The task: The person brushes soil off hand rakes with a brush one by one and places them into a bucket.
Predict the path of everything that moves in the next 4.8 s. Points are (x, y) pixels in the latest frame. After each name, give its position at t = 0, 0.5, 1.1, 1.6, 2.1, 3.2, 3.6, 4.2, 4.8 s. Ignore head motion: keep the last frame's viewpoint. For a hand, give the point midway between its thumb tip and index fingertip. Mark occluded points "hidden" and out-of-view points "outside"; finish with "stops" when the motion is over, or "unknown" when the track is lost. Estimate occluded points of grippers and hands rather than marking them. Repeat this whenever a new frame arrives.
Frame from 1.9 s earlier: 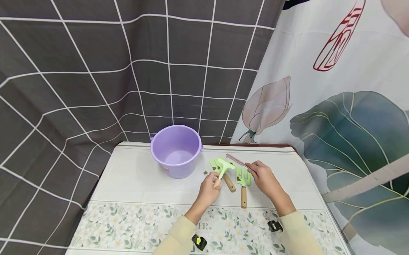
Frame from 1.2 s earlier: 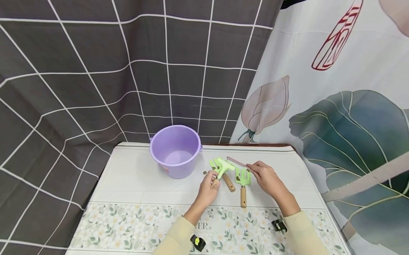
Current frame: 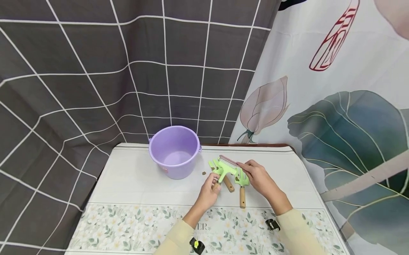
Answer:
green hand rake with bent tines and wooden handle: (222, 176) (221, 174) (223, 176) (223, 173) (213, 165) (178, 148) (171, 145) (169, 146) (169, 157)
pink brush: (234, 164) (240, 162) (240, 167) (248, 170) (254, 174) (262, 181) (261, 186) stops
left hand: (224, 184) (222, 182) (224, 184) (223, 182) (215, 173) (178, 155) (171, 154) (168, 149) (171, 146)
right hand: (243, 167) (249, 168) (249, 172) (257, 174) (264, 180) (271, 188) (270, 193) stops

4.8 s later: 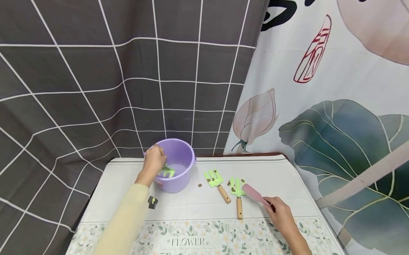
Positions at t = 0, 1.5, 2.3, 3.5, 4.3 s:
green hand rake with bent tines and wooden handle: (164, 169) (170, 168) (170, 169) (171, 167) (171, 162)
left hand: (166, 158) (170, 162) (171, 161) (179, 148) (191, 164)

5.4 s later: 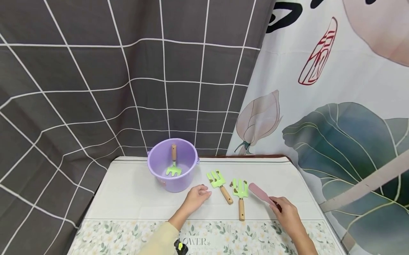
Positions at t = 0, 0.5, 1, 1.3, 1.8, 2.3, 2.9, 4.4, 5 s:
pink brush: (264, 196) (264, 196) (263, 196) (263, 197) (263, 197) (262, 198) (259, 198) (232, 182) (232, 180)
left hand: (212, 192) (220, 194) (225, 196) (227, 196) (227, 197) (226, 197) (222, 193) stops
right hand: (273, 203) (274, 204) (272, 203) (273, 205) (273, 205) (272, 206) (268, 204) (242, 186) (241, 183)

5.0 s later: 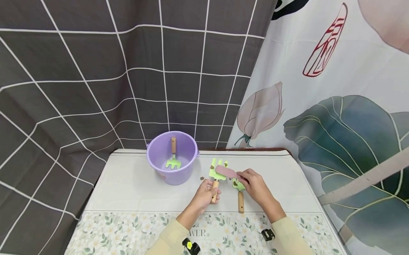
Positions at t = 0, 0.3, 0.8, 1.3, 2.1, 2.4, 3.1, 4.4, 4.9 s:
pink brush: (232, 174) (236, 170) (238, 168) (236, 174) (241, 167) (241, 168) (231, 177) stops
right hand: (241, 177) (244, 173) (247, 173) (245, 177) (251, 170) (250, 173) (240, 181) stops

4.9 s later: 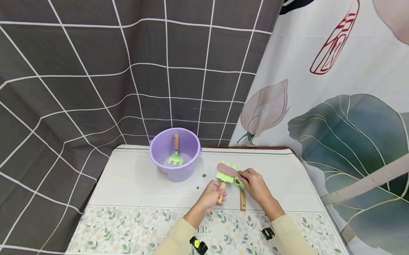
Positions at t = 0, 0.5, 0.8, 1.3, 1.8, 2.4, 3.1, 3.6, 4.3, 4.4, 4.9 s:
pink brush: (233, 173) (234, 168) (236, 165) (236, 167) (242, 169) (242, 171) (234, 179) (237, 172) (235, 176) (236, 175) (240, 168)
right hand: (241, 176) (243, 171) (244, 169) (246, 173) (251, 174) (251, 176) (244, 183) (247, 177) (244, 180) (245, 178) (249, 172)

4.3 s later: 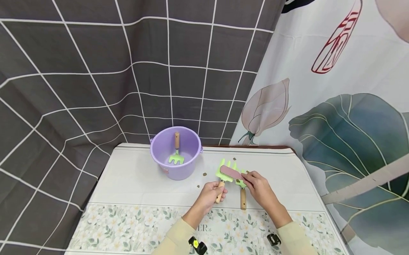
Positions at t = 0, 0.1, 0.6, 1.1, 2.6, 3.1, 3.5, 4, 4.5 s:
green hand fork with wooden handle: (222, 181) (222, 181) (223, 182) (223, 181) (223, 184) (222, 185) (218, 184) (215, 181) (214, 179)
pink brush: (236, 175) (237, 174) (241, 167) (235, 174) (239, 171) (242, 165) (244, 166) (248, 176) (250, 180)
left hand: (227, 187) (227, 187) (227, 188) (228, 188) (227, 190) (226, 191) (222, 190) (218, 187) (218, 185)
right hand: (245, 179) (246, 177) (249, 171) (245, 178) (248, 174) (251, 170) (253, 171) (257, 182) (259, 186)

